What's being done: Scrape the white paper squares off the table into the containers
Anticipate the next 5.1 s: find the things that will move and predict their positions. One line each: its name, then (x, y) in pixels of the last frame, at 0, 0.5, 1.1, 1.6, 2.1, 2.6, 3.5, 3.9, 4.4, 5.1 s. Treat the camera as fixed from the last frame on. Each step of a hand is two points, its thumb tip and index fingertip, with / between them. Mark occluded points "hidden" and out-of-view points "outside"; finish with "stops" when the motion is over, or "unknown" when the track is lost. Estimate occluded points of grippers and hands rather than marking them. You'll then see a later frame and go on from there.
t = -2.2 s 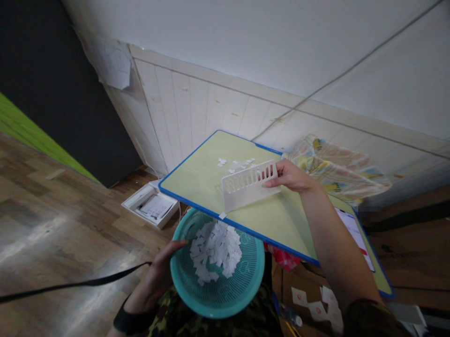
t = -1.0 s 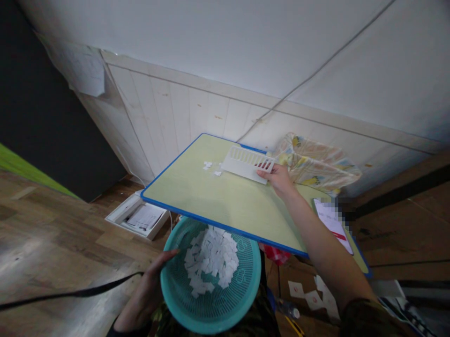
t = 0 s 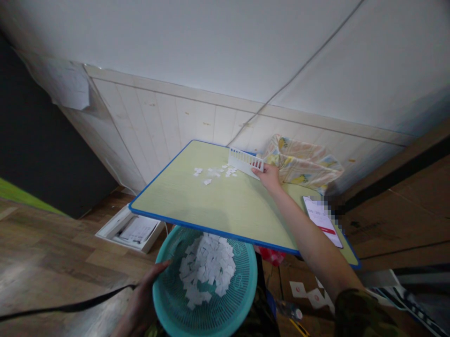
white slotted plastic scraper: (245, 162) (236, 167) (225, 177) (237, 167) (241, 169) (247, 171) (248, 167) (241, 169) (246, 172) (252, 165)
right hand: (252, 170)/(252, 166) (245, 173)/(244, 171) (238, 182)/(237, 181) (245, 173)/(244, 170) (250, 175)/(249, 170) (257, 176)/(255, 171) (257, 173)/(257, 168) (251, 176)/(250, 171) (258, 177)/(256, 171) (262, 171)/(262, 166)

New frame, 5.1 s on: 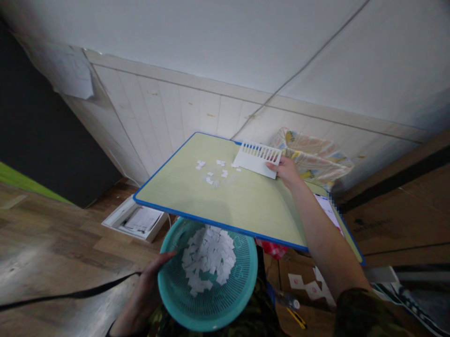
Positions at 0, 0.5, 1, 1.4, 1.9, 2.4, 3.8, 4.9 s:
white slotted plastic scraper: (257, 159) (259, 160) (257, 160) (251, 160) (253, 159) (243, 166) (252, 168) (234, 176)
left hand: (178, 255)/(186, 245) (178, 255)/(184, 249) (180, 256)/(180, 254) (185, 257)/(186, 256) (187, 256)/(191, 245) (186, 256)/(193, 254) (185, 255)/(191, 250) (180, 254)/(185, 251)
right hand: (267, 165)/(267, 160) (269, 166)/(268, 160) (267, 166)/(267, 161) (261, 167)/(259, 164) (261, 166)/(260, 163) (255, 172)/(252, 167) (264, 174)/(260, 168) (247, 181)/(244, 175)

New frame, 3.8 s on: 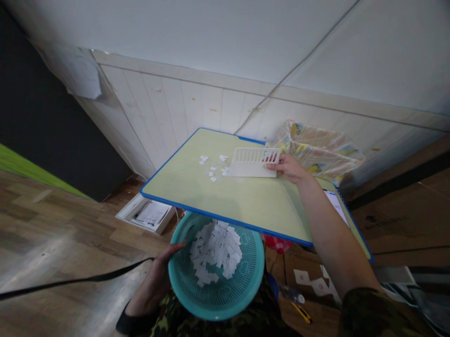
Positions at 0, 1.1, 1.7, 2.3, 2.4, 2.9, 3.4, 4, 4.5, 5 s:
white slotted plastic scraper: (255, 162) (235, 170) (233, 172) (244, 163) (248, 165) (243, 164) (241, 163) (214, 148) (205, 150) (198, 159)
teal plastic colander: (216, 265) (213, 261) (213, 261) (211, 262) (212, 262) (217, 272) (212, 268) (195, 257) (184, 253) (184, 254)
left hand: (188, 245)/(194, 241) (183, 244)/(188, 241) (184, 244)/(184, 246) (183, 243)/(185, 246) (183, 244)/(185, 246) (189, 249)/(196, 243) (184, 245)/(190, 239) (169, 242)/(171, 242) (157, 242)/(157, 243) (156, 242)/(158, 242)
right hand: (267, 168)/(263, 162) (249, 175)/(246, 169) (247, 176)/(244, 170) (255, 169)/(254, 163) (259, 170)/(257, 164) (254, 170)/(253, 164) (252, 168)/(252, 164) (225, 152)/(225, 148) (214, 153)/(215, 150) (209, 159)/(210, 157)

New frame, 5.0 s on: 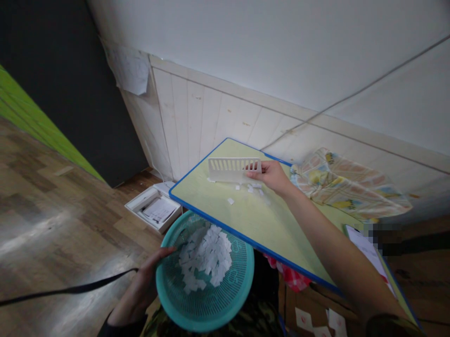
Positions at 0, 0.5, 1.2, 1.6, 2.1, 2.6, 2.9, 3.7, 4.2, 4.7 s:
white slotted plastic scraper: (235, 171) (249, 180) (252, 192) (253, 192) (256, 193) (258, 194) (258, 195) (261, 219) (269, 204) (272, 195)
teal plastic colander: (205, 271) (206, 269) (209, 269) (210, 270) (211, 270) (211, 270) (211, 269) (212, 271) (214, 272) (215, 273)
white paper square: (231, 201) (231, 201) (217, 207) (221, 211) (221, 211) (221, 211) (221, 211) (218, 221) hidden hidden
right hand: (248, 175)/(246, 171) (262, 187)/(261, 183) (266, 199)/(265, 194) (269, 199)/(267, 193) (270, 199)/(268, 195) (271, 201)/(270, 197) (271, 203)/(270, 200) (274, 228)/(271, 224) (282, 214)/(281, 210) (286, 206)/(285, 201)

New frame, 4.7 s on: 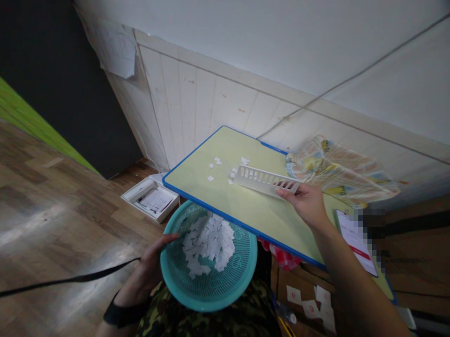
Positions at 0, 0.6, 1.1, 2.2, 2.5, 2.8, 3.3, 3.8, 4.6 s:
white slotted plastic scraper: (266, 182) (267, 177) (267, 179) (271, 209) (252, 182) (232, 180) (235, 194) (254, 204) (262, 195)
teal plastic colander: (209, 256) (208, 255) (208, 257) (212, 256) (207, 246) (200, 245) (197, 245) (204, 250) (206, 253)
white paper square: (210, 179) (210, 179) (210, 179) (210, 179) (210, 179) (207, 181) (204, 195) (215, 205) (219, 208)
left hand: (179, 236)/(182, 237) (180, 237)/(184, 237) (181, 237)/(182, 237) (181, 237)/(182, 238) (176, 234)/(179, 233) (169, 232)/(175, 229) (166, 233)/(170, 235) (172, 235)/(177, 237) (177, 235)/(179, 239)
right hand: (279, 191)/(278, 187) (281, 187)/(279, 184) (281, 186)/(279, 183) (288, 217)/(284, 210) (265, 194)/(263, 189) (248, 188)/(245, 187) (251, 201)/(247, 197) (270, 210)/(266, 208) (280, 181)/(280, 184)

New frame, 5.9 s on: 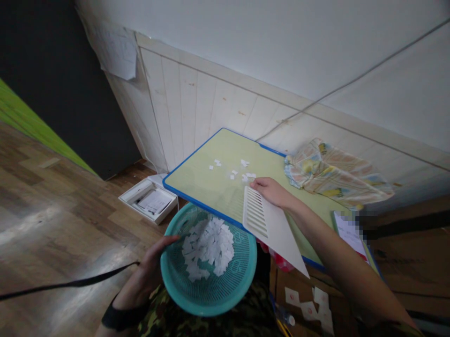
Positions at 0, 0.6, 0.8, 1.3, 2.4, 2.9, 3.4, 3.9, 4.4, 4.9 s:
white slotted plastic scraper: (271, 227) (290, 248) (283, 228) (297, 194) (296, 192) (285, 208) (274, 189) (234, 160) (239, 167) (237, 167)
teal plastic colander: (209, 258) (218, 266) (221, 269) (229, 275) (233, 271) (234, 271) (229, 268) (195, 250) stops
white paper square: hidden (251, 200) (251, 200) (251, 200) (251, 200) (246, 221) hidden hidden hidden hidden
left hand: (181, 238)/(183, 239) (193, 242)/(200, 240) (196, 243)/(203, 236) (205, 246)/(211, 241) (204, 245)/(208, 248) (204, 245)/(208, 247) (200, 244)/(202, 244) (169, 235)/(170, 233) (167, 234)/(170, 233) (168, 235)/(173, 230)
right hand: (249, 185)/(256, 194) (266, 199)/(269, 203) (280, 193)/(284, 203) (319, 186)/(320, 189) (323, 192)/(323, 194) (312, 204)/(312, 205) (301, 197)/(308, 199) (247, 160)/(255, 164) (253, 164)/(262, 168) (251, 164)/(260, 168)

